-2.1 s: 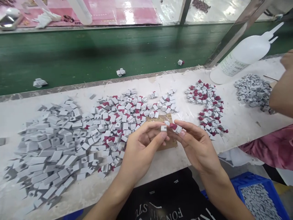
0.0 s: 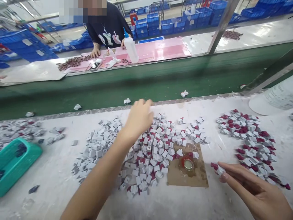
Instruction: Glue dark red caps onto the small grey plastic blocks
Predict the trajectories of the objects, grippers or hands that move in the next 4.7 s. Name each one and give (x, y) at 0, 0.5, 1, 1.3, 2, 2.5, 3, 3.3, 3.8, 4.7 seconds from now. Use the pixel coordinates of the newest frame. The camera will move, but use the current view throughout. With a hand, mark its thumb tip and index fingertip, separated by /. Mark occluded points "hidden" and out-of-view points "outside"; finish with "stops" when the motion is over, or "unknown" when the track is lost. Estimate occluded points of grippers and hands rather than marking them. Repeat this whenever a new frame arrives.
grey piece with dark red cap: (218, 169) (208, 173) (210, 181) (207, 181) (227, 195) (231, 200) (231, 169) (202, 118) (191, 91) (153, 106)
small grey block: hidden (137, 121) (201, 197) (193, 208) (212, 191) (220, 193) (234, 174) (201, 114) (189, 92) (150, 108)
grey piece with dark red cap: (243, 87) (243, 87) (243, 87) (243, 87) (243, 87) (243, 87) (243, 87) (199, 92) (211, 151) (219, 171)
left hand: (152, 113)/(154, 107) (140, 115)/(137, 115) (174, 164)/(176, 163) (186, 202)/(194, 196) (204, 177)/(204, 171) (213, 183)/(213, 177) (197, 151)/(195, 144) (192, 116)/(192, 114) (191, 91)/(186, 89) (133, 133)/(132, 130)
right hand: (222, 173)/(218, 166) (209, 173)/(204, 166) (204, 175)/(200, 168) (202, 174)/(195, 167) (218, 182)/(214, 173) (213, 182)/(211, 175) (199, 122)/(194, 114) (197, 92)/(192, 89) (211, 151)/(207, 150) (219, 175)/(215, 169)

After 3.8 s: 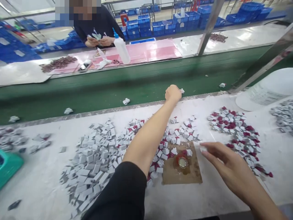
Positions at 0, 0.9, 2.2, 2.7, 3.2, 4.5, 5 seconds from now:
grey piece with dark red cap: (183, 91) (87, 113) stops
small grey block: (180, 92) (83, 115) stops
grey piece with dark red cap: (202, 149) (211, 167) (210, 166) (209, 165) (204, 169) (201, 178) (200, 188)
small grey block: hidden hidden hidden (127, 124) (147, 153) (186, 177) (192, 184)
left hand: (183, 91)/(178, 89) (126, 136)/(125, 133) (126, 125)/(128, 123) (127, 125)/(130, 124) (147, 149)/(149, 142) (190, 174)/(190, 170) (195, 181)/(197, 177)
right hand: (203, 148)/(199, 147) (211, 170)/(208, 165) (211, 171)/(209, 164) (211, 170)/(208, 163) (206, 170)/(203, 163) (202, 175)/(197, 166) (197, 180)/(192, 176)

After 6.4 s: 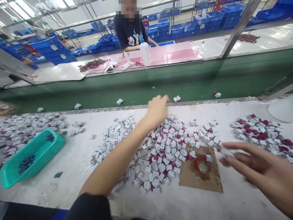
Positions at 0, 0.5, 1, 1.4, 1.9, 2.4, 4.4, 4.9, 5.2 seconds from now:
grey piece with dark red cap: (223, 150) (240, 183) (229, 184) (222, 180) (226, 184) (255, 190) (164, 102) stops
small grey block: hidden (133, 124) (189, 169) (190, 187) (191, 203) (218, 178) (161, 104) stops
grey piece with dark red cap: (217, 95) (217, 95) (217, 95) (217, 95) (217, 95) (217, 95) hidden (232, 186) (239, 195)
small grey block: hidden hidden hidden hidden hidden hidden hidden (121, 124) (129, 132)
left hand: (164, 109)/(167, 103) (134, 123)/(131, 126) (186, 157)/(181, 161) (188, 198)/(197, 195) (186, 202)/(192, 207) (217, 175)/(210, 163) (135, 115)/(137, 112) (129, 125)/(129, 122) (137, 122)/(131, 123)
right hand: (224, 159)/(221, 149) (239, 190)/(238, 181) (226, 184)/(222, 177) (219, 179)/(212, 173) (222, 182)/(218, 175) (249, 187)/(243, 175) unknown

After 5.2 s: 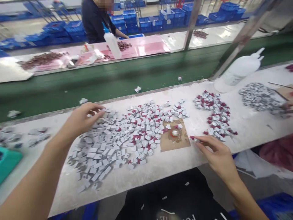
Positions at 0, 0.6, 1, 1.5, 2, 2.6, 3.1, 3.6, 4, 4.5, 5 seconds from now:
grey piece with dark red cap: (195, 139) (183, 133) (188, 128) (187, 128) (153, 87) (160, 80) (135, 90) stops
small grey block: (104, 111) (177, 147) (181, 126) (184, 126) (151, 87) (158, 81) (133, 91) stops
grey piece with dark red cap: (180, 79) (180, 79) (180, 79) (180, 79) (180, 79) (186, 110) (194, 132) (188, 131) (185, 133) (184, 132) (182, 131)
left hand: (113, 109)/(108, 112) (174, 154)/(172, 147) (177, 133)/(177, 130) (181, 135)/(181, 133) (151, 93)/(151, 90) (158, 85)/(157, 82) (113, 126)/(111, 122) (123, 118)/(125, 117) (126, 123)/(124, 119) (110, 125)/(108, 125) (161, 152)/(167, 149)
right hand: (198, 143)/(194, 140) (184, 135)/(179, 134) (186, 133)/(184, 129) (182, 136)/(179, 132) (164, 87)/(155, 81) (184, 113)/(184, 113) (194, 136)/(195, 132) (188, 134)/(188, 131) (186, 135)/(186, 132) (184, 134)/(184, 131) (184, 134)/(181, 131)

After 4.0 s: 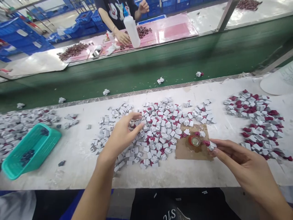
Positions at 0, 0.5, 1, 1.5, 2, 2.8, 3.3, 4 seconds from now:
grey piece with dark red cap: (211, 145) (207, 142) (207, 142) (204, 144) (214, 147) (201, 142) (150, 83) (161, 78)
small grey block: hidden hidden (184, 159) (191, 151) (198, 141) (193, 141) (147, 85) (158, 80)
grey piece with dark red cap: (199, 74) (199, 74) (199, 74) (199, 74) (199, 74) (199, 74) (199, 74) (216, 133)
left hand: (140, 121)/(138, 116) (124, 120)/(123, 120) (176, 161)/(184, 160) (184, 170)/(191, 176) (198, 142)/(199, 139) (195, 142)/(198, 139) (149, 89)/(148, 87) (167, 85)/(166, 80)
right hand: (211, 148)/(210, 143) (208, 145)/(207, 140) (208, 145)/(204, 141) (207, 146)/(201, 142) (211, 148)/(207, 140) (199, 145)/(195, 138) (154, 80)/(148, 78) (219, 143)/(219, 138)

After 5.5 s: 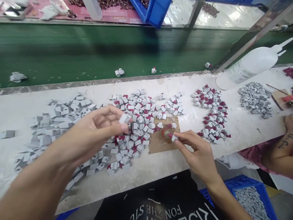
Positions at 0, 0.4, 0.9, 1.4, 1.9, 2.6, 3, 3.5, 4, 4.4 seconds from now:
grey piece with dark red cap: (173, 137) (181, 132) (176, 132) (103, 69) (153, 66) (136, 64) stops
small grey block: hidden (166, 129) (167, 130) (93, 62) (151, 68) (132, 67) stops
grey piece with dark red cap: (154, 71) (154, 71) (154, 71) (154, 71) (168, 85) (185, 126) (179, 128) (177, 133) (185, 124) (185, 123)
small grey block: hidden hidden hidden hidden hidden (84, 102) (101, 100) (144, 127) (165, 125) (169, 124)
left hand: (130, 122)/(122, 118) (171, 131)/(169, 127) (173, 134)/(173, 131) (122, 90)/(120, 84) (158, 69)/(155, 69) (88, 105)/(93, 103) (101, 93)/(105, 104) (144, 122)/(146, 134) (169, 123)/(168, 123) (174, 123)/(172, 123)
right hand: (176, 140)/(172, 135) (177, 134)/(175, 126) (171, 135)/(169, 129) (137, 76)/(126, 69) (172, 88)/(173, 96) (188, 132)/(186, 129) (181, 133)/(177, 130) (176, 137)/(172, 131) (182, 129)/(178, 124) (180, 127)/(177, 121)

